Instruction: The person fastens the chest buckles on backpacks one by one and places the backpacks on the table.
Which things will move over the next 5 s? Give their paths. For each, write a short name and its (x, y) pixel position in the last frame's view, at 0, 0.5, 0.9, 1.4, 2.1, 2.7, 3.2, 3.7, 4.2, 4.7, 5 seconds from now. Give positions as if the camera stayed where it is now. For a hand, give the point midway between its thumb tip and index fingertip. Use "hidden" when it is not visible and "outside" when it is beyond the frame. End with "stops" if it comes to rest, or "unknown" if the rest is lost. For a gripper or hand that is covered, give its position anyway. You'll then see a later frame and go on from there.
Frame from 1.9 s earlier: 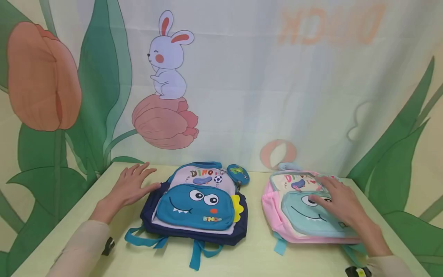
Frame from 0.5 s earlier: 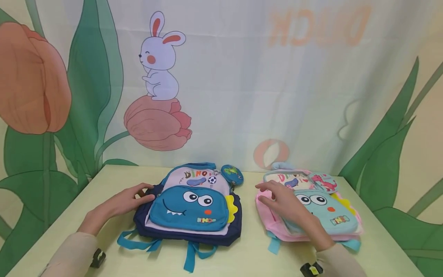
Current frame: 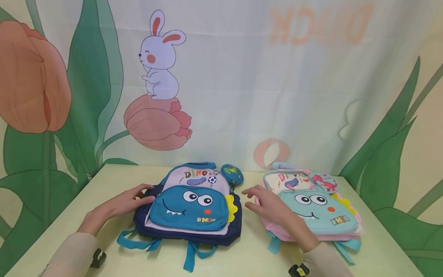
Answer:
navy blue dinosaur backpack: (190, 205) (190, 205) (190, 205) (190, 205) (190, 204) (191, 199) (190, 196) (188, 190) (187, 186) stops
left hand: (160, 189) (160, 189) (160, 189) (160, 189) (162, 184) (167, 169) (169, 158) (173, 147) (180, 142) (187, 141) (197, 141)
right hand: (241, 194) (231, 197) (229, 200) (230, 201) (229, 202) (230, 203) (226, 205) (219, 206) (213, 207) (207, 208) (199, 210)

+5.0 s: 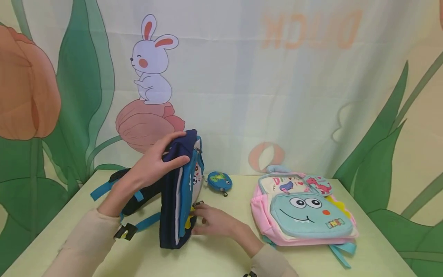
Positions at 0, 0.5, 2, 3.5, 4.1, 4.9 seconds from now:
navy blue dinosaur backpack: (180, 189) (179, 191) (188, 195) (197, 194) (198, 196) (192, 204)
left hand: (190, 145) (202, 151) (224, 159) (194, 201) (194, 204) (189, 217)
right hand: (193, 216) (197, 212) (224, 155) (235, 159) (238, 166) (233, 189)

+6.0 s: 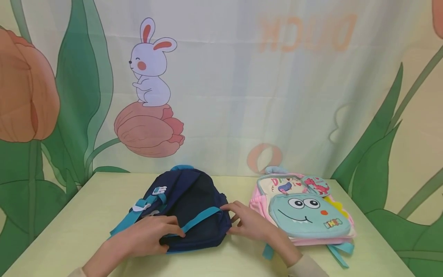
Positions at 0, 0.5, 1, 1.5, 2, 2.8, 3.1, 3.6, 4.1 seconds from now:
left hand: (181, 235) (181, 237) (191, 229) (181, 195) (172, 184) (173, 192) (166, 188) (158, 185) (153, 183)
right hand: (224, 213) (224, 215) (223, 212) (221, 208) (214, 206) (206, 205) (200, 205) (189, 206) (183, 209)

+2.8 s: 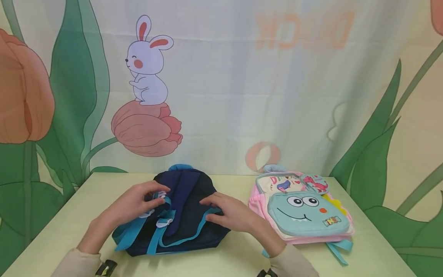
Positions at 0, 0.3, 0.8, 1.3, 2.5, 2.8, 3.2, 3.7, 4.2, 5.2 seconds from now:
left hand: (171, 192) (164, 188) (156, 185) (151, 183) (152, 188) (154, 189) (154, 189) (160, 191) (167, 193) (179, 195)
right hand: (205, 204) (199, 204) (188, 205) (182, 209) (161, 208) (162, 209) (166, 211) (173, 209) (180, 208) (191, 198)

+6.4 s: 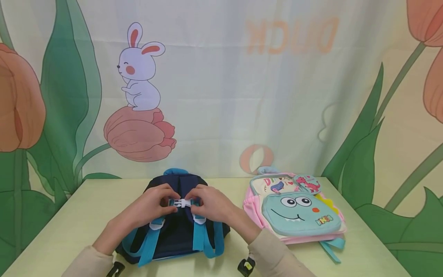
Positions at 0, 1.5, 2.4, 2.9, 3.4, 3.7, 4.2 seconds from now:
left hand: (183, 200) (190, 201) (227, 203) (247, 201) (264, 204) (270, 206) (269, 203)
right hand: (191, 199) (201, 199) (235, 193) (251, 190) (269, 190) (280, 190) (302, 192)

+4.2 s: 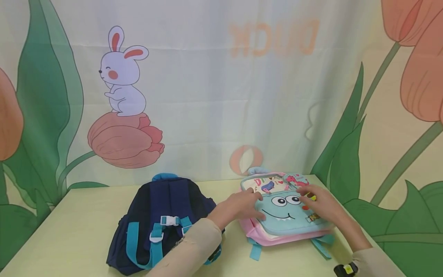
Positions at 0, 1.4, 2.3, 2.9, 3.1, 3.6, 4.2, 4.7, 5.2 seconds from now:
pink and mint dinosaur backpack: (284, 208) (286, 208) (288, 207) (292, 204) (294, 203) (299, 200) (298, 196) (295, 194) (286, 192)
left hand: (260, 204) (258, 208) (258, 208) (262, 209) (264, 210) (269, 213) (277, 214) (279, 212) (269, 208)
right hand: (292, 190) (307, 196) (308, 193) (313, 183) (315, 179) (315, 168) (307, 157) (294, 153) (281, 152)

